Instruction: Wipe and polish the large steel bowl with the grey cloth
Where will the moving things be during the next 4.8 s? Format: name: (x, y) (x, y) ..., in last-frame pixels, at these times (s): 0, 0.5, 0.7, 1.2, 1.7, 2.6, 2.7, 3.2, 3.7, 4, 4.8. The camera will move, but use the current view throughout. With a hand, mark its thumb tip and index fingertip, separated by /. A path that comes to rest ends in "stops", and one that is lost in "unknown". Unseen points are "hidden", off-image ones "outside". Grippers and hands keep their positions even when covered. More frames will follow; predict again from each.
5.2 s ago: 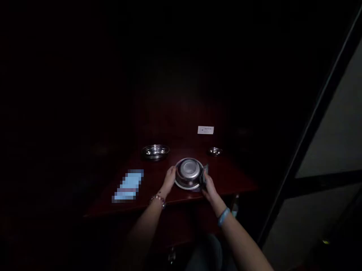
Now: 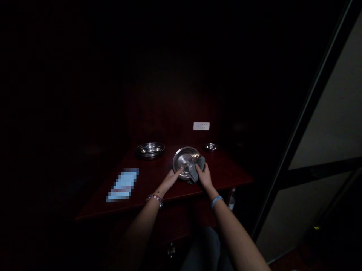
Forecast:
grey cloth: (196, 170) (203, 166) (198, 169) (191, 165) (190, 171) (189, 171) (188, 170) (185, 170) (188, 171) (188, 172) (191, 170)
left hand: (184, 167)/(184, 164) (178, 166)/(180, 167) (177, 165)/(180, 168) (172, 163)/(175, 165) (175, 161)/(178, 164) (173, 161)/(177, 162) (176, 162)/(177, 161) (173, 162)/(175, 160) (182, 165)/(176, 156) (181, 165)/(177, 157) (177, 162)/(175, 157)
right hand: (197, 165)/(199, 163) (210, 162)/(205, 155) (203, 162)/(197, 156) (185, 174)/(182, 166) (187, 181)/(184, 173) (190, 176)/(181, 173) (189, 176)/(180, 171) (188, 175)/(180, 171) (189, 175)/(185, 171) (189, 179)/(183, 171) (188, 176)/(182, 172)

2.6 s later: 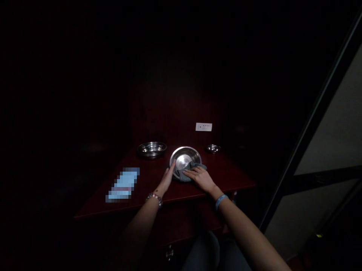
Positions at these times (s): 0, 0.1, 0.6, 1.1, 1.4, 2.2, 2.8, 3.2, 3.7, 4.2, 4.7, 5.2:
left hand: (174, 162)/(178, 163) (177, 163)/(178, 161) (173, 162)/(176, 161) (183, 166)/(177, 157) (182, 165)/(178, 157) (178, 163)/(177, 157) (172, 161)/(176, 162) (175, 160)/(178, 160) (183, 167)/(178, 160) stops
right hand: (190, 178)/(181, 174) (190, 177)/(181, 172) (188, 177)/(180, 171) (190, 176)/(185, 172) (190, 180)/(184, 172) (189, 177)/(182, 173) (188, 176)/(182, 171) (191, 173)/(186, 167) (190, 175)/(183, 169) (192, 178)/(184, 171) stops

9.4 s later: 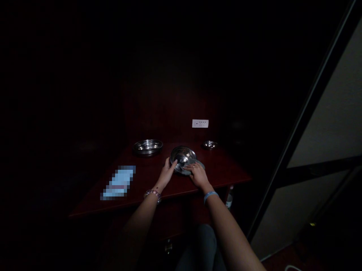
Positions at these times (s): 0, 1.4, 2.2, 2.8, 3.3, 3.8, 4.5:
left hand: (177, 160)/(174, 157) (171, 161)/(174, 164) stops

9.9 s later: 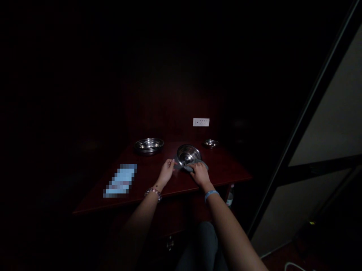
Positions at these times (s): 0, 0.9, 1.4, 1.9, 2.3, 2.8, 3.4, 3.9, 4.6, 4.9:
large steel bowl: (189, 157) (189, 156) (189, 157) (189, 157) (189, 157) (189, 157) (185, 157) (183, 157) (184, 158) (181, 159)
left hand: (176, 159)/(176, 164) (174, 161)/(176, 164) (175, 160)/(176, 165) (173, 161)/(174, 164) (172, 161)/(174, 164) (177, 158)/(176, 165) (176, 161)/(176, 156) (176, 158)/(173, 154) (177, 159)/(178, 160) (172, 157)/(174, 159)

